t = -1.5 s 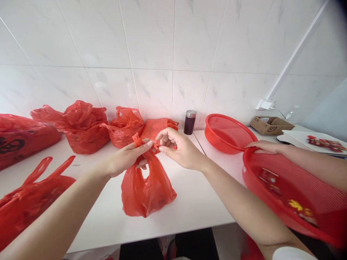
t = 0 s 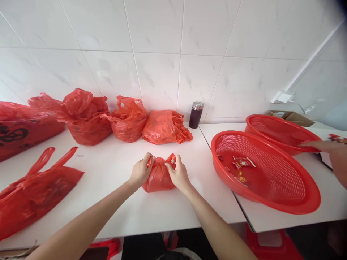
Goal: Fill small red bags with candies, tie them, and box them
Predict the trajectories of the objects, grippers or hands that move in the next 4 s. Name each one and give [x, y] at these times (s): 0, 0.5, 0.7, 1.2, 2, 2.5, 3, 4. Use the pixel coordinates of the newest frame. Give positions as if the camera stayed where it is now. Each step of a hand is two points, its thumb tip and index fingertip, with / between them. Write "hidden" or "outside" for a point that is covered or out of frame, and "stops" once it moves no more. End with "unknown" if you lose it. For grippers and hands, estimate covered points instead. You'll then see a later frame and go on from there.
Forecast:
thin red plastic bag: [159, 176] [162, 170] [163, 170] [165, 173] [162, 172] [164, 175] [73, 196] [54, 193]
left hand: [153, 158]/[153, 162] [153, 162]/[150, 160] [154, 164]/[151, 160] [161, 160]/[158, 157] [139, 161]/[140, 172] [164, 159]/[162, 162] [79, 181]/[73, 181] [57, 194]/[39, 193]
right hand: [168, 163]/[173, 164] [176, 160]/[176, 160] [177, 161]/[176, 160] [169, 160]/[174, 156] [183, 150]/[188, 156] [186, 148]/[187, 151] [181, 152]/[182, 153] [179, 153]/[180, 155]

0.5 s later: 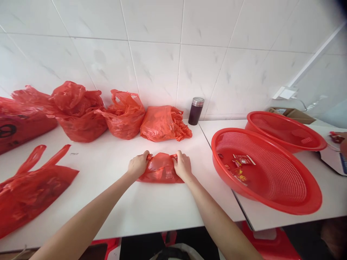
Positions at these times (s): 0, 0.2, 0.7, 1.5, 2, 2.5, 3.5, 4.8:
thin red plastic bag: [160, 168] [162, 169] [163, 172] [161, 171] [163, 174] [66, 198] [47, 194] [38, 188]
left hand: [152, 160]/[148, 158] [152, 162]/[150, 158] [160, 158]/[156, 155] [136, 160]/[138, 171] [163, 158]/[161, 160] [72, 181]/[66, 181] [49, 195]/[30, 194] [162, 142]/[170, 132]
right hand: [175, 159]/[175, 159] [176, 159]/[175, 159] [168, 159]/[173, 154] [183, 148]/[188, 154] [185, 146]/[187, 149] [180, 150]/[181, 151] [178, 151]/[179, 153] [192, 137]/[190, 136]

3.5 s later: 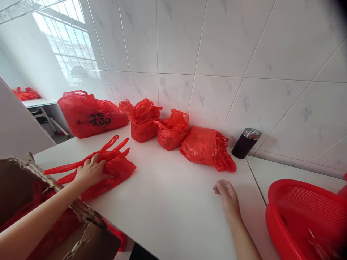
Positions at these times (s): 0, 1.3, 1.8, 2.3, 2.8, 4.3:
thin red plastic bag: [111, 170] [146, 170] stops
thin red plastic bag: hidden [232, 166] [249, 171] [211, 220] [195, 233] [210, 253]
red bag of spare bags: [206, 148] [203, 145] [203, 144] [214, 149] stops
red plastic colander basket: [309, 222] [309, 222] [309, 222] [309, 222] [309, 222] [341, 240]
left hand: [112, 172]/[104, 165] [199, 164]/[211, 156] [200, 163]/[210, 156] [196, 203]/[197, 197] [186, 203]/[183, 205] [185, 226]/[182, 199]
right hand: [218, 182]/[218, 185] [241, 172]/[236, 170] [290, 201]/[284, 182] [246, 220]/[226, 210] [205, 239]/[196, 226] [261, 190]/[263, 188]

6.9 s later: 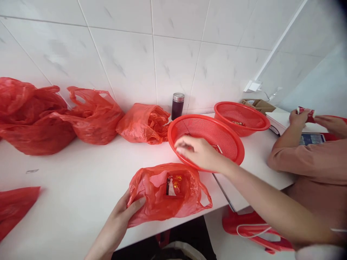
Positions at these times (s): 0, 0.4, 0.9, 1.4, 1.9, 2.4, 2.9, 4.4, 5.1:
thin red plastic bag: [167, 192] [165, 193] [163, 192] [158, 193] stops
red candies with gold lettering: [181, 146] [182, 147] [174, 154] [159, 166] [159, 183] stops
small red-orange wrapped candy: [189, 138] [189, 138] [189, 138] [189, 138] [189, 138] [189, 138] [189, 136] [160, 192] [160, 192]
left hand: [147, 194]/[148, 181] [135, 185]/[139, 176] [129, 187]/[131, 181] [122, 184]/[127, 181] [117, 185]/[121, 183] [120, 190]/[121, 186] [116, 191]/[118, 188] stops
right hand: [179, 154]/[172, 151] [183, 153]/[182, 151] [177, 157]/[174, 157] [157, 169]/[153, 169] [163, 176]/[153, 169] [205, 144]/[202, 132] [187, 141]/[185, 138] [208, 157]/[202, 143] [208, 159]/[200, 151]

